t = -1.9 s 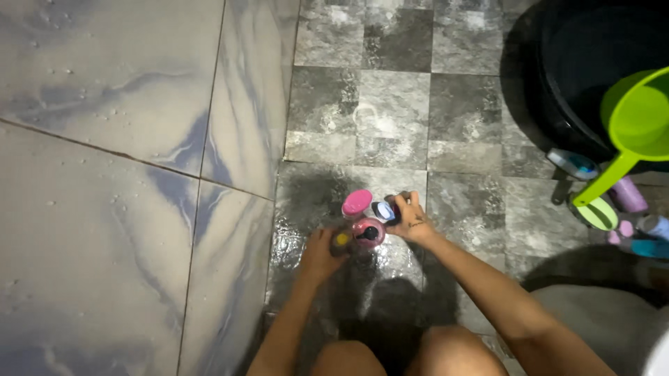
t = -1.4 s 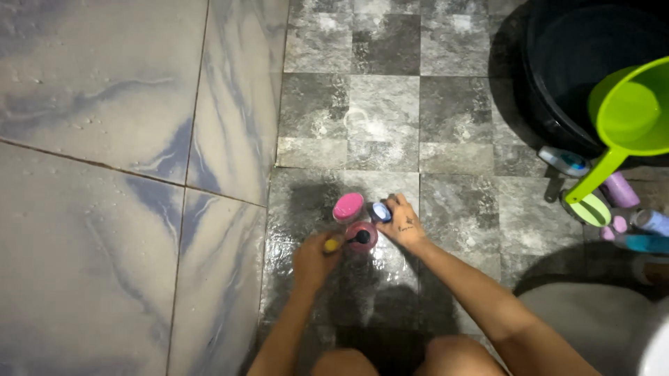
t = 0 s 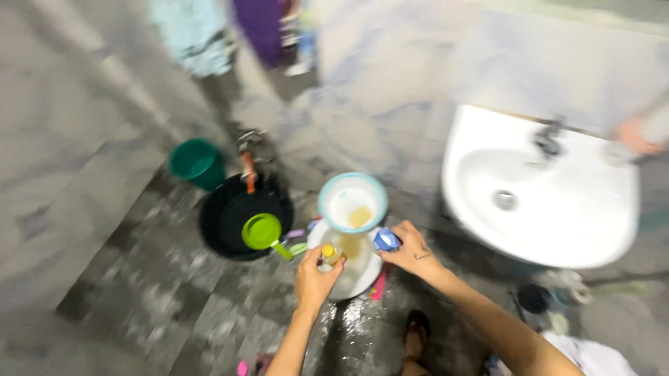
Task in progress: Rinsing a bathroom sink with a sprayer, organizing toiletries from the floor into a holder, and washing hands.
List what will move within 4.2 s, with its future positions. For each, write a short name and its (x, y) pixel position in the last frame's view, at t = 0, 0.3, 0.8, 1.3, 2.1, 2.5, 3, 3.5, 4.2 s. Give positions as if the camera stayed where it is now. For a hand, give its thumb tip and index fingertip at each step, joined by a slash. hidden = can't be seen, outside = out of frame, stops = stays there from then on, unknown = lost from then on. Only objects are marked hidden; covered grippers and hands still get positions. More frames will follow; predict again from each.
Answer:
small yellow bottle: (330, 255) (439, 198) (616, 150) (600, 139) (622, 140) stops
blue-capped bottle: (387, 240) (483, 214) (616, 197) (613, 183) (590, 176) (608, 162) (612, 166) (624, 158) (623, 149)
small dark red bottle: hidden hidden hidden hidden hidden (619, 183) (619, 181) (630, 172) (635, 162)
left hand: (343, 261)/(330, 248) (454, 209)/(439, 191) (620, 160)/(610, 135) (593, 152)/(600, 129) (588, 174)/(617, 150) (592, 174)/(605, 157) (590, 172)/(599, 150) (614, 170)/(604, 149) (487, 162)/(480, 158)
right hand: (381, 253)/(388, 235) (474, 231)/(480, 217) (599, 210)/(617, 203) (597, 193)/(609, 181) (575, 189)/(590, 180) (597, 193)/(607, 180) (600, 199)/(623, 189) (612, 191)/(633, 183) (542, 161)/(550, 155)

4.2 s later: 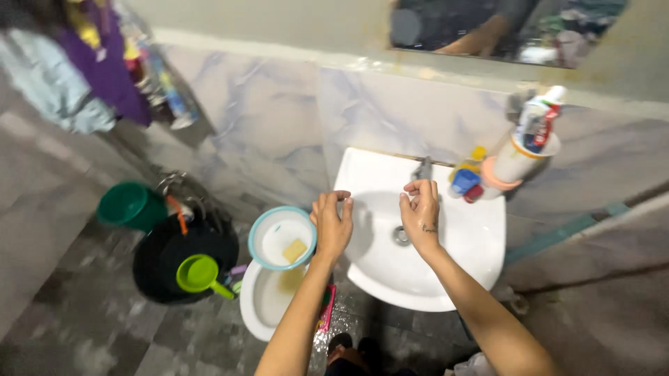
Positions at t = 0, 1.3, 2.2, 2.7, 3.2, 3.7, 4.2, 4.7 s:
white bottle with pink cap: hidden outside outside outside outside (173, 364) (228, 302) (334, 223)
pink pump bottle: hidden outside outside (199, 373) (200, 362) (198, 339) (258, 296) (367, 243)
left hand: (351, 201)/(348, 196) outside outside outside outside (158, 372)/outside (224, 326)/(210, 304) (344, 247)/(328, 228)
right hand: (403, 195)/(408, 190) outside (190, 374)/(172, 375) outside (183, 375)/(177, 375) (178, 361)/(168, 341) (231, 331)/(237, 297) (352, 270)/(366, 241)

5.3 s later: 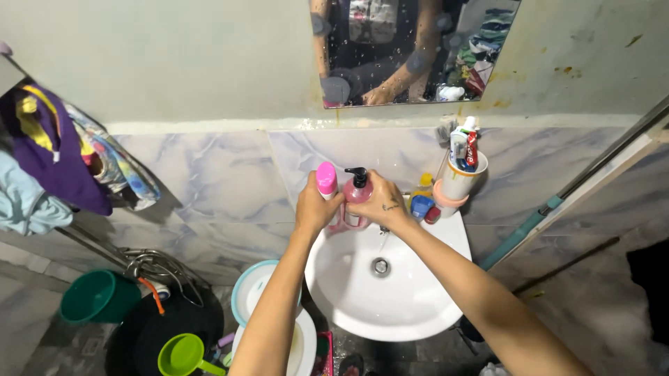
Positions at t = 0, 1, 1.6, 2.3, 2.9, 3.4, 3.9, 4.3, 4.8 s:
white bottle with pink cap: (328, 190) (326, 172) (324, 175) (320, 184) stops
pink pump bottle: (356, 200) (349, 173) (349, 180) (345, 189) stops
left hand: (343, 194)/(324, 181) (342, 184)/(322, 170) (337, 195)/(320, 177) (373, 238)/(378, 248) (393, 257)/(387, 259) (377, 307)/(369, 288) (369, 311)/(365, 294) (386, 315)/(373, 304) (373, 297)/(364, 275)
right hand: (348, 206)/(359, 181) (342, 179)/(357, 148) (343, 189)/(355, 159) (403, 208)/(396, 202) (404, 245)/(398, 248) (374, 315)/(371, 294) (393, 303)/(384, 283) (386, 284)/(383, 283) (370, 255)/(364, 262)

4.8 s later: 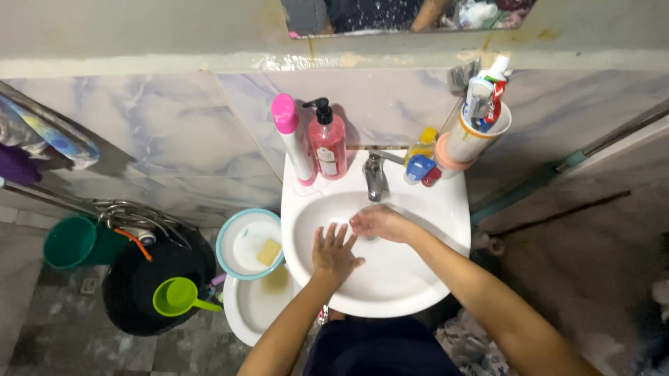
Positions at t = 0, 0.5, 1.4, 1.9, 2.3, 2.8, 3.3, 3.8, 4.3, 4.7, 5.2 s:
left hand: (363, 260)/(354, 234) (351, 246)/(348, 223) (351, 248)/(348, 225) (350, 249)/(348, 227) (352, 250)/(349, 227) (357, 261)/(348, 233) (384, 296)/(385, 281) (396, 263)/(381, 236) (337, 265)/(324, 237) (375, 267)/(363, 238) (377, 202)/(384, 203)
right hand: (361, 212)/(355, 219) (365, 263)/(364, 261) (366, 267)/(366, 265) (368, 263)/(368, 262) (365, 272)/(367, 268) (367, 272)/(368, 268) (367, 201)/(357, 203) (391, 257)/(399, 239) (340, 252)/(342, 226) (402, 261)/(393, 238) (411, 235)/(408, 247)

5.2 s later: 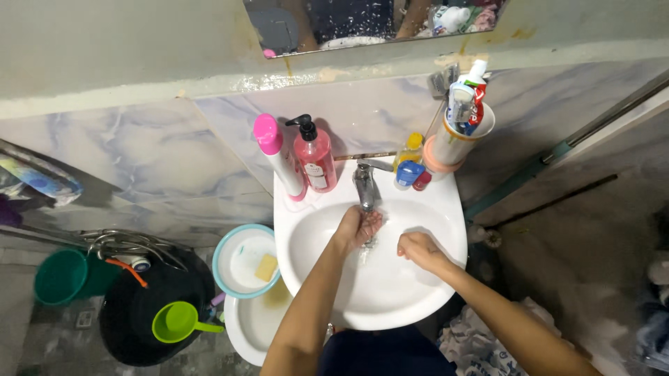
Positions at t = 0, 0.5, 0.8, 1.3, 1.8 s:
left hand: (366, 210)/(372, 211) (319, 263)/(319, 246) (322, 263)/(325, 246) (350, 214)/(358, 217) (326, 244)/(329, 225)
right hand: (402, 241)/(400, 253) (341, 215)/(336, 221) (371, 210)/(377, 179) (377, 234)/(364, 220) (354, 219)/(349, 218)

